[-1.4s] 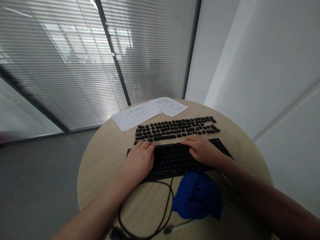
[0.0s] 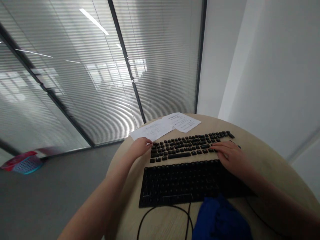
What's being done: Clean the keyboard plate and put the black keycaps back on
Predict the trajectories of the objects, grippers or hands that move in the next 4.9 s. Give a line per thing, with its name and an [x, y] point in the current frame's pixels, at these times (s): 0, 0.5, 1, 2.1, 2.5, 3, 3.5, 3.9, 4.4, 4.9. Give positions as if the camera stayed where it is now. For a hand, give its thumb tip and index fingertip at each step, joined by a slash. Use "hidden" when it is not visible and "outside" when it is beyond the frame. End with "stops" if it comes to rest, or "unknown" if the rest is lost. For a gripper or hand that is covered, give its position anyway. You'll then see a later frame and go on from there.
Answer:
black keycap: [154, 144] [156, 145] [156, 145] [145, 175] [148, 173] [148, 174] [148, 175] [147, 173] [147, 174] [151, 173]
left hand: [151, 145]/[152, 146] [154, 144]/[155, 144] [154, 146]/[157, 145] [142, 176]/[143, 177] [146, 179]/[148, 178] [146, 179]/[149, 179] [146, 179]/[149, 179] [146, 179]/[148, 179] [146, 179]/[149, 180] [150, 172]/[152, 168]
right hand: [219, 152]/[211, 150] [219, 153]/[213, 152] [221, 152]/[214, 152] [220, 154]/[214, 154] [220, 154]/[214, 155] [220, 155]/[214, 155] [219, 157]/[213, 157] [212, 160]/[206, 157] [211, 160]/[207, 161] [214, 159]/[209, 160]

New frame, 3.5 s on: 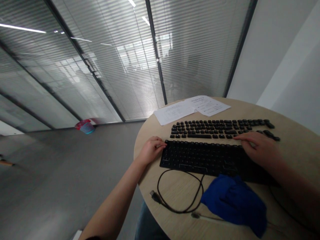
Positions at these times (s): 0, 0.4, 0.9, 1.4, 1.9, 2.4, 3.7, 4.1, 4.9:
black keycap: [178, 123] [178, 123] [178, 123] [178, 123] [178, 123] [181, 120] [176, 133] [176, 142] [176, 143]
left hand: [164, 145]/[166, 146] [164, 145]/[166, 146] [164, 146]/[166, 147] [168, 141]/[169, 139] [172, 145]/[175, 142] [173, 144]/[175, 142] [172, 143]/[174, 142] [167, 144]/[174, 143] [167, 143]/[174, 142]
right hand: [242, 140]/[235, 139] [233, 142]/[225, 139] [231, 142]/[226, 143] [234, 142]/[229, 143] [229, 129]/[225, 130] [180, 120]/[179, 121] [177, 133]/[176, 133] [177, 145]/[176, 145] [178, 147]/[176, 147]

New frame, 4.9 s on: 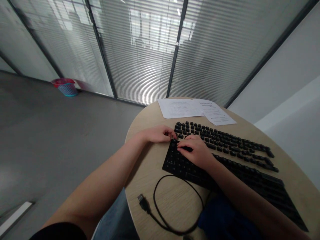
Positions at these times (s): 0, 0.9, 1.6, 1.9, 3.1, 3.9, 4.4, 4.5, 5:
black keycap: [187, 123] [187, 123] [187, 123] [187, 123] [186, 119] [183, 144] [181, 143] stops
left hand: [167, 140]/[175, 140] [168, 140]/[176, 140] [168, 140]/[175, 139] [175, 140]/[175, 141] [180, 145]/[176, 141] [181, 134]/[175, 141] [180, 133]/[176, 140] [179, 136]/[173, 141] [178, 138]/[175, 141]
right hand: [179, 147]/[177, 147] [179, 147]/[177, 146] [179, 147]/[177, 148] [184, 142]/[178, 141] [187, 120]/[185, 119] [183, 147]/[183, 147] [181, 148]/[181, 148] stops

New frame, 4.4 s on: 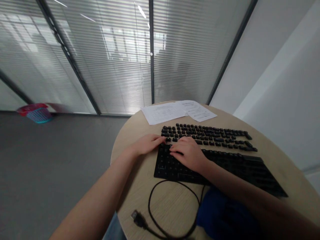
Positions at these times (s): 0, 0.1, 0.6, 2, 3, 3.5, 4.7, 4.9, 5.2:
black keycap: [178, 125] [178, 125] [178, 125] [178, 125] [177, 123] [175, 117] [173, 152] stops
left hand: [166, 139]/[165, 147] [166, 142]/[163, 149] [165, 145]/[164, 148] [173, 149]/[165, 147] [171, 143]/[163, 149] [168, 139]/[167, 147] [161, 152]/[166, 151] stops
right hand: [171, 153]/[170, 153] [171, 153]/[171, 153] [171, 154]/[169, 153] [183, 139]/[182, 144] [178, 124]/[179, 123] [176, 119]/[176, 117] [174, 155]/[174, 155] [174, 154]/[173, 152] [176, 155]/[173, 156]

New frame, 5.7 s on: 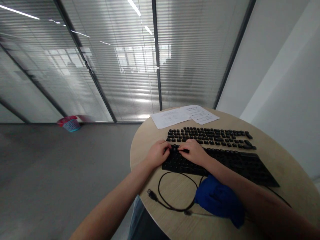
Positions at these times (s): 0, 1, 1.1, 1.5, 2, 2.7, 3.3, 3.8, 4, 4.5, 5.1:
black keycap: [185, 128] [185, 128] [185, 128] [185, 128] [185, 128] [185, 128] [185, 128] [184, 127] [183, 124] [183, 147] [182, 148]
left hand: [167, 150]/[171, 150] [168, 146]/[170, 144] [166, 145]/[168, 143] [171, 152]/[175, 151] [171, 151]/[175, 145] [177, 160]/[178, 150] [176, 160]/[178, 150] [177, 161]/[177, 150] [177, 161]/[178, 151] [176, 159]/[176, 146] [176, 159]/[176, 146]
right hand: [180, 152]/[178, 152] [179, 152]/[177, 151] [179, 152]/[177, 152] [179, 151]/[177, 152] [179, 152]/[178, 152] [189, 140]/[185, 140] [188, 125]/[187, 124] [185, 128]/[184, 128] [184, 124]/[182, 123] [183, 151]/[184, 149] [183, 152]/[182, 153]

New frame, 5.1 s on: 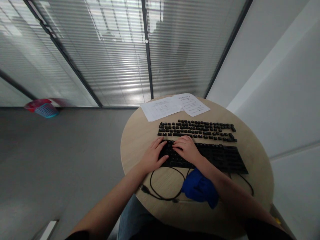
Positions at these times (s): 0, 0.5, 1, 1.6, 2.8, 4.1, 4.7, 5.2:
black keycap: [179, 121] [179, 121] [179, 121] [179, 120] [176, 143] hidden hidden hidden
black keycap: [182, 121] [182, 121] [182, 121] [182, 121] [182, 121] [182, 121] [180, 120] [180, 143]
left hand: [167, 156]/[167, 142] [170, 159]/[171, 147] [173, 157]/[173, 146] [174, 159]/[173, 147] [172, 157]/[172, 147] [177, 155]/[177, 147] [177, 156]/[176, 147] [174, 150]/[174, 145]
right hand: [173, 148]/[172, 149] [175, 147]/[174, 149] [186, 127]/[183, 126] [180, 121]/[180, 120] [177, 148]/[174, 148] [188, 119]/[186, 119] [182, 120]/[180, 119] [182, 145]/[181, 144]

